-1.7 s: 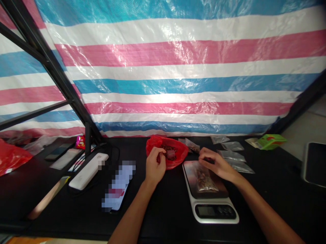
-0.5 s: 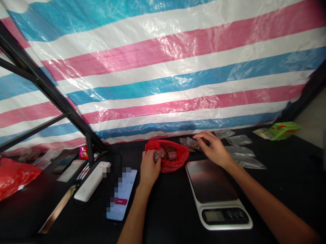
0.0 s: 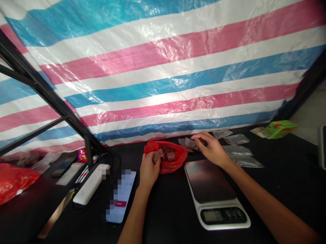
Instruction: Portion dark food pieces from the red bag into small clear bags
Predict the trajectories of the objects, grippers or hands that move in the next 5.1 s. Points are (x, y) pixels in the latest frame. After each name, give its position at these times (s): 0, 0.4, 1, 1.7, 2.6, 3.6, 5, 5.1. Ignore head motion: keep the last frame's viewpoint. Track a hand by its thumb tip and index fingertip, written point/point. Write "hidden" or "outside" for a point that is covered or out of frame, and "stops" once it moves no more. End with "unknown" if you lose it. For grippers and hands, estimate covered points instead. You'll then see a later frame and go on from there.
small clear zip bag: (158, 156) (158, 157) (159, 155) (159, 158) (160, 155) (203, 175) (206, 182) (203, 179)
left hand: (159, 156)/(159, 154) (158, 158)/(157, 159) (161, 155)/(160, 157) (160, 159)/(161, 159) (162, 156)/(162, 153) (179, 172)/(181, 159) (169, 160)/(175, 161) (175, 164)/(179, 161)
right hand: (196, 139)/(192, 139) (195, 139)/(191, 140) (194, 140)/(190, 141) (193, 141)/(189, 143) (191, 144)/(187, 145) (191, 161)/(194, 165) stops

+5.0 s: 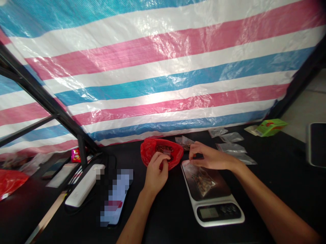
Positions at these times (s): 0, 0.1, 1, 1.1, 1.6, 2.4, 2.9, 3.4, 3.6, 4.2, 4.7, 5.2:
small clear zip bag: (202, 180) (199, 177) (175, 164) (175, 164) (175, 166) (182, 153) (188, 138) stops
small clear zip bag: (218, 132) (218, 132) (218, 132) (218, 132) (218, 132) (218, 132) (218, 132) (218, 132) (216, 131) (184, 134) (172, 162) (172, 159)
left hand: (165, 159)/(172, 160) (172, 162)/(176, 160) (171, 159)/(173, 162) (171, 160)/(175, 161) (171, 162)/(176, 162) (165, 163)/(172, 156) (160, 159)/(168, 158) (159, 158)/(167, 159) (162, 159)/(169, 161) (171, 161)/(168, 151) (173, 166)/(175, 152) (171, 169)/(176, 151)
right hand: (188, 162)/(192, 164) (187, 162)/(191, 163) (178, 155)/(177, 153) (178, 155)/(175, 152) (177, 159)/(172, 152) (186, 143)/(186, 144) (193, 137)/(190, 132) (201, 137)/(197, 135) (209, 140)/(210, 139) (197, 136)/(188, 133) (175, 160)/(178, 160) (179, 155)/(177, 154)

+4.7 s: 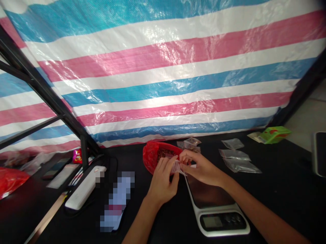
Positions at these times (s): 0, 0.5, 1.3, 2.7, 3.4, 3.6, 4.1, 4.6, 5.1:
small clear zip bag: (177, 167) (176, 164) (175, 164) (152, 160) (146, 160) (149, 161) (147, 158) (144, 158) (140, 158)
small clear plastic scoop cup: hidden hidden hidden (170, 157) (172, 160) (172, 161) (169, 159) (166, 164) (164, 156)
left hand: (176, 171)/(178, 156) (174, 173)/(179, 156) (174, 166)/(172, 151) (159, 164)/(153, 150) (155, 156)/(154, 153) (157, 156)/(158, 154) (155, 154)/(156, 153) (154, 154)/(156, 153) (145, 153)/(139, 150)
right hand: (179, 165)/(181, 165) (182, 159)/(180, 159) (178, 168)/(177, 169) (174, 158)/(168, 154) (174, 162)/(169, 161) (174, 165)/(173, 162) (171, 161)/(170, 158) (169, 166)/(163, 164) (167, 160)/(163, 156)

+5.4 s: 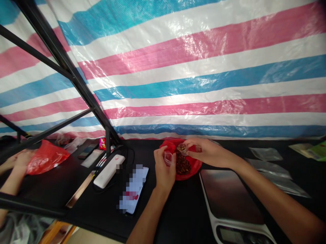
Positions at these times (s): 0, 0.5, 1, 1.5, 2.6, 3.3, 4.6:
small clear zip bag: (168, 158) (177, 161) (174, 161) (158, 156) (168, 164) (165, 160) (167, 163)
small clear plastic scoop cup: (182, 148) (180, 156) (177, 154) (184, 163) (186, 162) hidden (184, 163)
left hand: (173, 155)/(167, 147) (183, 161)/(177, 148) (182, 158)/(174, 147) (160, 151)/(160, 149) (178, 165)/(170, 156) (175, 158)/(168, 152) (175, 160)/(172, 157)
right hand: (186, 152)/(182, 151) (185, 157)/(177, 154) (184, 153)/(175, 150) (189, 162)/(181, 163) (191, 162)/(187, 160) (200, 162)/(199, 165) (189, 165)/(185, 162)

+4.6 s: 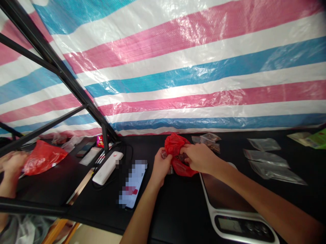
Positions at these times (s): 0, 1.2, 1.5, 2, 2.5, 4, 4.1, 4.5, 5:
small clear zip bag: (166, 158) (174, 157) (173, 157) (174, 158) (172, 156) (165, 153) (166, 153) (169, 156) (168, 157)
small clear plastic scoop cup: (183, 157) (177, 153) (175, 154) (177, 153) (177, 150) (184, 152) (181, 146) (172, 149) (185, 157)
left hand: (173, 154)/(171, 152) (180, 156)/(175, 143) (180, 155)/(174, 142) (182, 157)/(179, 152) (179, 153)/(175, 152) (170, 151)/(167, 151) (171, 151)/(169, 152) (177, 152)/(175, 153) (176, 157)/(170, 159)
right hand: (187, 159)/(184, 156) (182, 154)/(173, 151) (181, 154)/(170, 153) (181, 155)/(173, 152) (180, 151)/(174, 146) (187, 153)/(185, 153) (185, 149)/(179, 146) (182, 152)/(167, 150) (191, 157)/(185, 158)

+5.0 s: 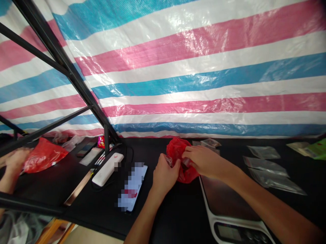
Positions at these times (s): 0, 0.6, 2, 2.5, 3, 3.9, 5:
small clear plastic scoop cup: (186, 161) (183, 164) (184, 164) (182, 167) (183, 164) (182, 154) (172, 160)
right hand: (191, 161)/(185, 162) (187, 167)/(182, 164) (189, 166)/(184, 164) (184, 170)/(181, 168) (187, 165)/(183, 163) (187, 153)/(180, 154) (176, 166)/(174, 167)

